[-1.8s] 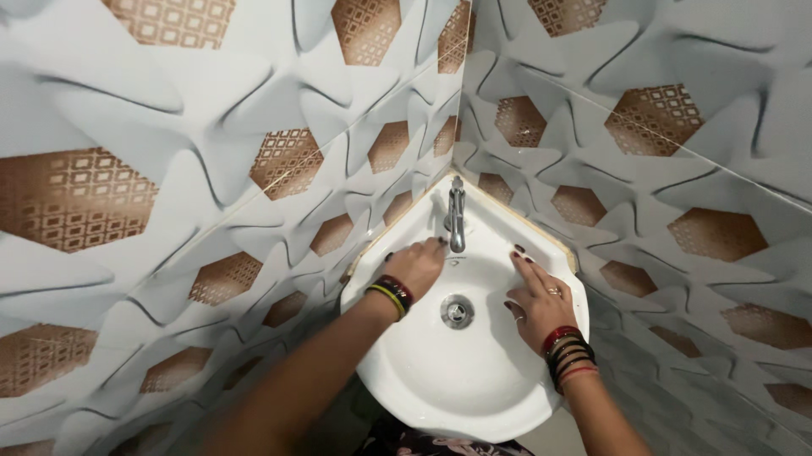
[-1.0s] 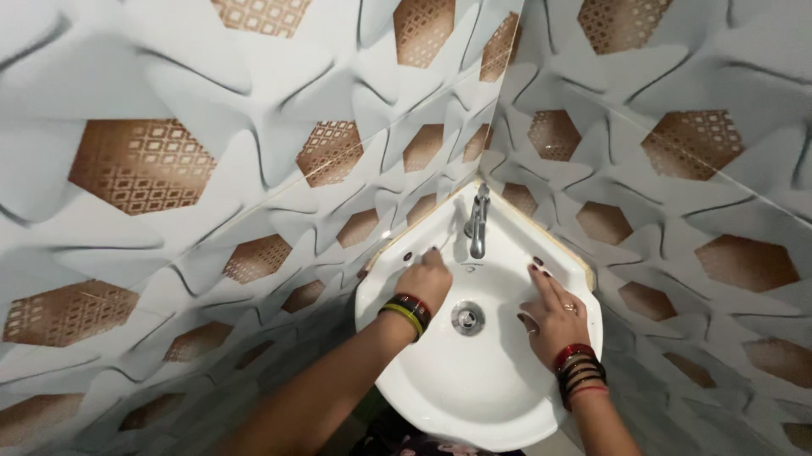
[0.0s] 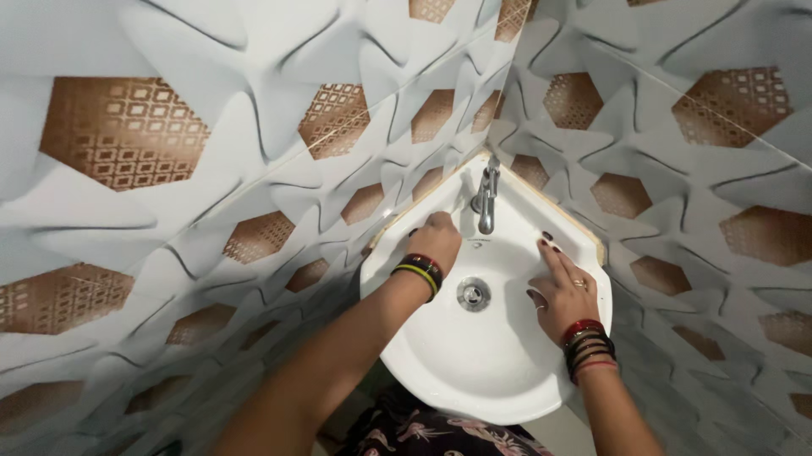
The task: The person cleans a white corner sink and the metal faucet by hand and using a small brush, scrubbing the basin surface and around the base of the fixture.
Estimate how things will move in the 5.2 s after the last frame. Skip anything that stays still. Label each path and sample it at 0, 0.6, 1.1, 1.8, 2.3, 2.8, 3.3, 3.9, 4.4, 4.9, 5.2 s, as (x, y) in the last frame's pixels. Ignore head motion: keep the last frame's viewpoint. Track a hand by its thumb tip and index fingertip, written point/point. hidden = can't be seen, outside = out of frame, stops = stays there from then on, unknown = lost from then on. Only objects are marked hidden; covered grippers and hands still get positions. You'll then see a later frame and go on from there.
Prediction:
small toothbrush with white head: (450, 215) (445, 226) (439, 240) (444, 286) (476, 286) (511, 263) (519, 261) (525, 262) (532, 268) (498, 250) (483, 250)
left hand: (443, 236)/(438, 229) (440, 251)/(438, 242) (434, 260)/(430, 246) (435, 304)/(442, 291) (446, 328)/(448, 302) (420, 306)/(413, 255) (413, 301)/(416, 256) (412, 300)/(416, 257) (410, 299)/(417, 256) (396, 286)/(406, 267) (398, 288)/(400, 271)
right hand: (536, 300)/(532, 290) (537, 297)/(534, 288) (537, 295)/(533, 286) (534, 302)/(529, 294) (495, 296)/(478, 275) (488, 266)/(476, 257) (491, 258)/(487, 259) (502, 253)/(498, 255) (503, 257)/(500, 263) (498, 251)/(493, 246) (480, 249)/(478, 246)

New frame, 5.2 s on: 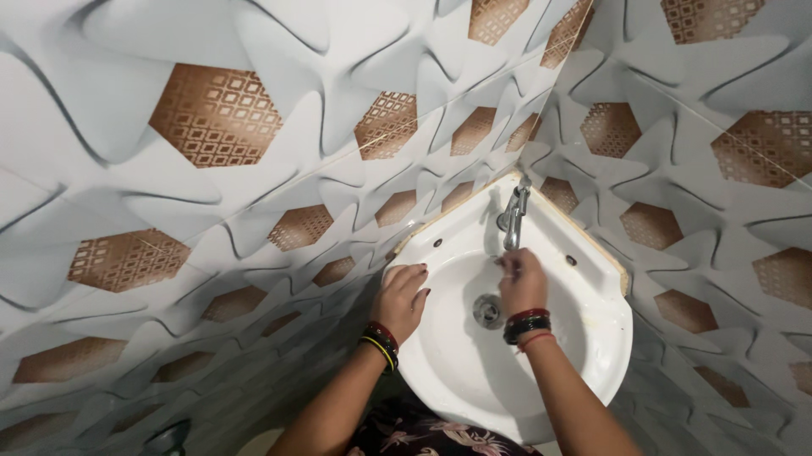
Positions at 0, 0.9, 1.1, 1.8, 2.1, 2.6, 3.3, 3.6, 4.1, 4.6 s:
small toothbrush with white head: (510, 263) (485, 259) (457, 283) (488, 268) (503, 268) (510, 270) (513, 281) (518, 281) (500, 278) (507, 273)
left hand: (425, 292)/(428, 275) (423, 293)/(419, 264) (424, 293)/(420, 261) (425, 295)/(423, 267) stops
right hand: (507, 262)/(506, 259) (491, 271)/(476, 256) (457, 282)/(443, 277) (492, 278)/(480, 263) (512, 274)/(510, 252) (515, 272)/(505, 252) (519, 288)/(508, 264) (526, 289)/(516, 264) (507, 283)/(495, 261) (510, 272)/(501, 256)

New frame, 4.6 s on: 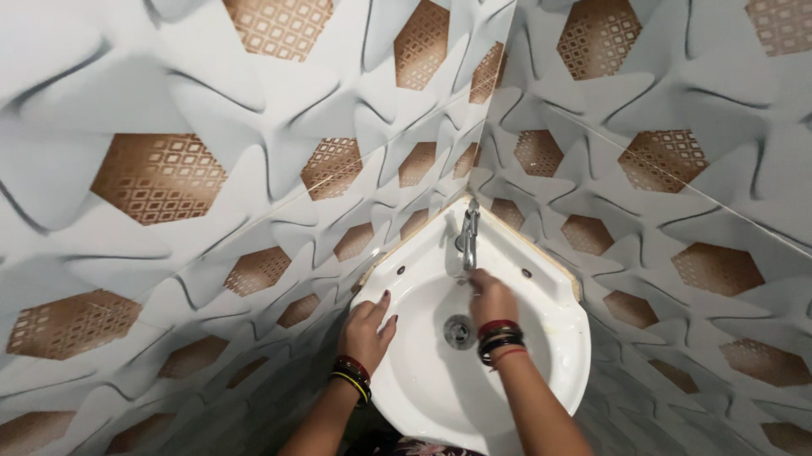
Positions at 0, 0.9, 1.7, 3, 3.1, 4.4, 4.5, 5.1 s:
small toothbrush with white head: (477, 289) (396, 329) (427, 378) (500, 450) outside (533, 446) outside outside
left hand: (393, 319)/(388, 294) (372, 344)/(352, 320) (363, 346)/(349, 323) (380, 418)/(383, 382) (386, 423)/(385, 382) outside/(408, 414) outside/(407, 414) outside/(415, 413)
right hand: (479, 287)/(470, 273) (404, 318)/(376, 308) (421, 382)/(409, 382) (499, 452)/(494, 433) outside/(449, 441) (540, 450)/(533, 433) outside/(501, 447) outside/(497, 452)

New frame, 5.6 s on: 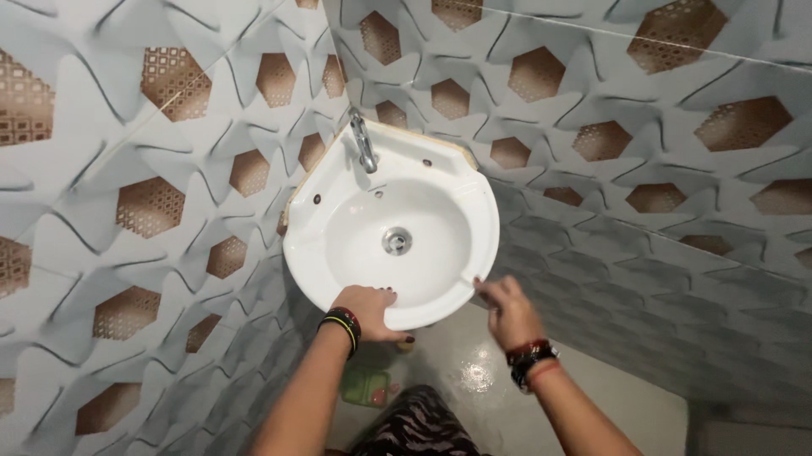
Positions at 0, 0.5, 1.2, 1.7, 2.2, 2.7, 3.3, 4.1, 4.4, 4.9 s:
small toothbrush with white head: (490, 300) (471, 316) (494, 289) (496, 283) (499, 279) (515, 270) (518, 231) (513, 221) (515, 218) (500, 214)
right hand: (494, 301)/(477, 288) (477, 313)/(465, 302) (495, 302)/(479, 278) (497, 298)/(484, 277) (501, 288)/(486, 271) (504, 260)/(491, 251) (509, 225)/(493, 214) (496, 208)/(487, 201) (502, 205)/(489, 198) (482, 206)/(468, 197)

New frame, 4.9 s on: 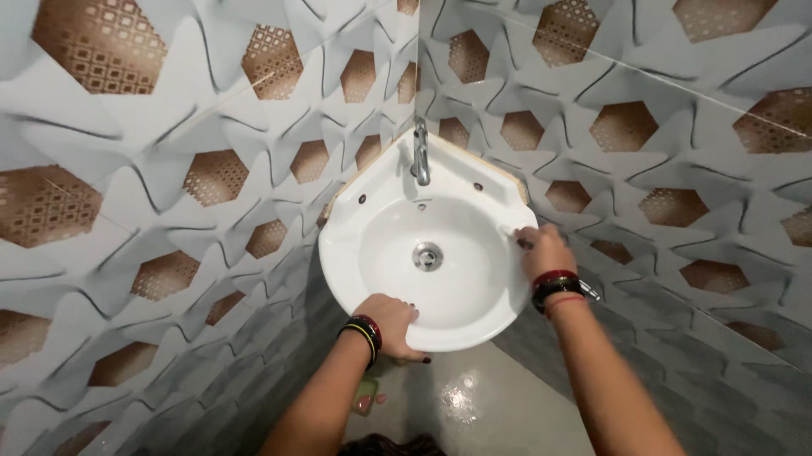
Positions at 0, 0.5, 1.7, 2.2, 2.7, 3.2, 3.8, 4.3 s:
small toothbrush with white head: (547, 261) (555, 263) (494, 191) (451, 242) (441, 228) (438, 235) (437, 224) (443, 240)
chrome faucet lever handle: (420, 128) (420, 128) (429, 110) stops
left hand: (425, 364)/(399, 327) (423, 361)/(402, 326) (423, 121)/(438, 105) (394, 127)/(392, 113) (431, 188)/(437, 196) (442, 186)/(444, 178) (426, 184)/(439, 183) (428, 178)/(437, 189)
right hand: (530, 248)/(518, 236) (538, 250)/(525, 241) (481, 190)/(477, 181) (445, 227)/(433, 223) (438, 224)/(426, 223) (439, 221)/(430, 215) (439, 191)/(428, 207) (447, 233)/(443, 254)

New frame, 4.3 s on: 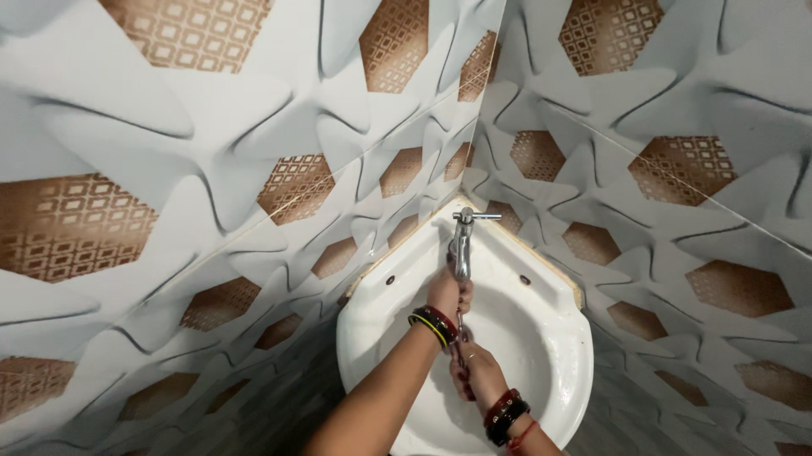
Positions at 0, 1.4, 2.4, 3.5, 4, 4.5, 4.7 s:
small toothbrush with white head: (462, 345) hidden hidden (446, 335) (448, 325) stops
left hand: (454, 263)/(462, 278) (461, 278)/(469, 273) (455, 291)/(456, 279) (421, 243)/(420, 222) (498, 237)/(487, 221) (474, 255)/(461, 249) (479, 262)/(472, 255)
right hand: (468, 338)/(460, 362) (464, 300)/(446, 311) (459, 308)/(457, 295) (452, 299)/(445, 286) (468, 288)/(456, 288) stops

